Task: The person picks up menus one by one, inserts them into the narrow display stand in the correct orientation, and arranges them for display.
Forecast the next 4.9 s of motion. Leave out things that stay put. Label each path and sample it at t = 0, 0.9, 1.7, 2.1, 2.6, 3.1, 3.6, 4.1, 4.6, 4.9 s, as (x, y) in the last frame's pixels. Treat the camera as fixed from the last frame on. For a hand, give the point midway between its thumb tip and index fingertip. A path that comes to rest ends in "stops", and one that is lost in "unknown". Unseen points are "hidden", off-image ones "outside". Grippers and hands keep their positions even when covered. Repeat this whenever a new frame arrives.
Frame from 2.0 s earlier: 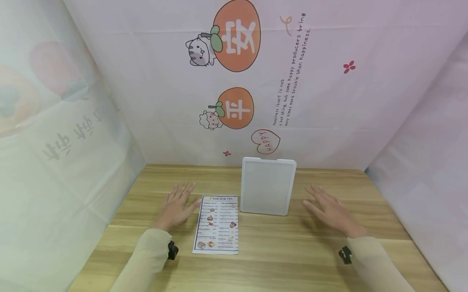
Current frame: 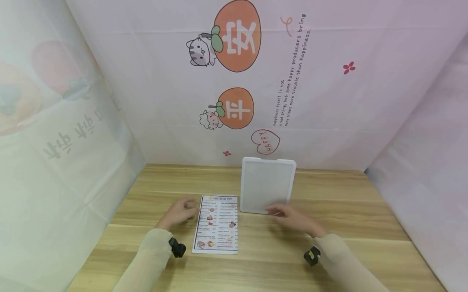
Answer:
right hand: (273, 214) (249, 214) (245, 212) (244, 211) (242, 211) (242, 212) (239, 213) (238, 213) stops

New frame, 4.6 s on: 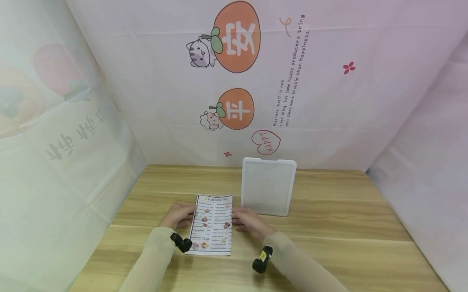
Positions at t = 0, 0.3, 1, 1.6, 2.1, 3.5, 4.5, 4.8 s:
printed dim sum menu sheet: (212, 225) (212, 225) (214, 218) (217, 211) (219, 208) (241, 185) (259, 163) (262, 161)
left hand: (200, 208) (202, 211) (201, 209) (203, 203) (206, 200) (225, 177) (242, 161) (244, 156)
right hand: (235, 213) (235, 213) (236, 209) (238, 203) (242, 200) (267, 181) (285, 161) (288, 156)

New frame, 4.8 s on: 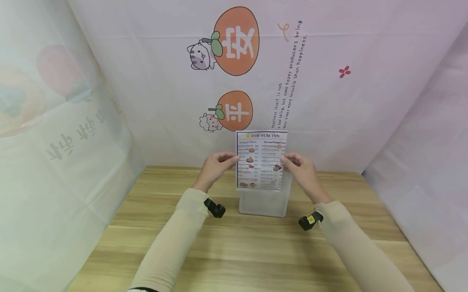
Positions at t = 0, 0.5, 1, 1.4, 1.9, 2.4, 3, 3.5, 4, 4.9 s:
printed dim sum menu sheet: (260, 161) (265, 149) (268, 140) (270, 131) (274, 127) (276, 126) (277, 128) (274, 129) (272, 131) (270, 136)
left hand: (243, 157) (249, 145) (250, 134) (252, 126) (256, 120) (258, 121) (258, 123) (256, 125) (254, 126) (252, 130)
right hand: (286, 157) (291, 146) (294, 135) (296, 127) (301, 120) (303, 120) (303, 122) (301, 123) (299, 124) (296, 130)

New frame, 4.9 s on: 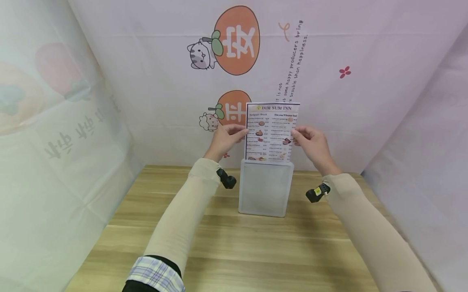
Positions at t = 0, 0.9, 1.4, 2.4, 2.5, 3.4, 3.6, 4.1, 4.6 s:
printed dim sum menu sheet: (270, 136) (271, 140) (271, 144) (269, 150) (269, 151) (269, 155) (269, 156) (268, 159) (267, 162)
left hand: (252, 130) (253, 134) (253, 138) (252, 145) (252, 145) (253, 149) (253, 150) (252, 154) (251, 156)
right hand: (296, 131) (296, 136) (296, 139) (294, 146) (294, 147) (294, 153) (294, 154) (293, 157) (292, 159)

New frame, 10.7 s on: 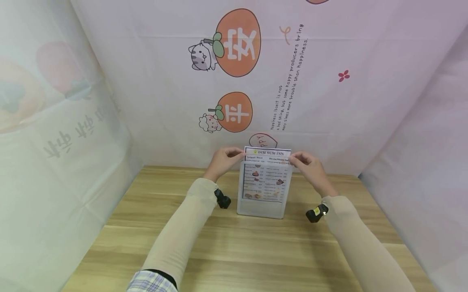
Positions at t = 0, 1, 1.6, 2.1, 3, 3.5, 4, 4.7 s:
printed dim sum menu sheet: (265, 175) (265, 180) (265, 180) (265, 181) (265, 183) stops

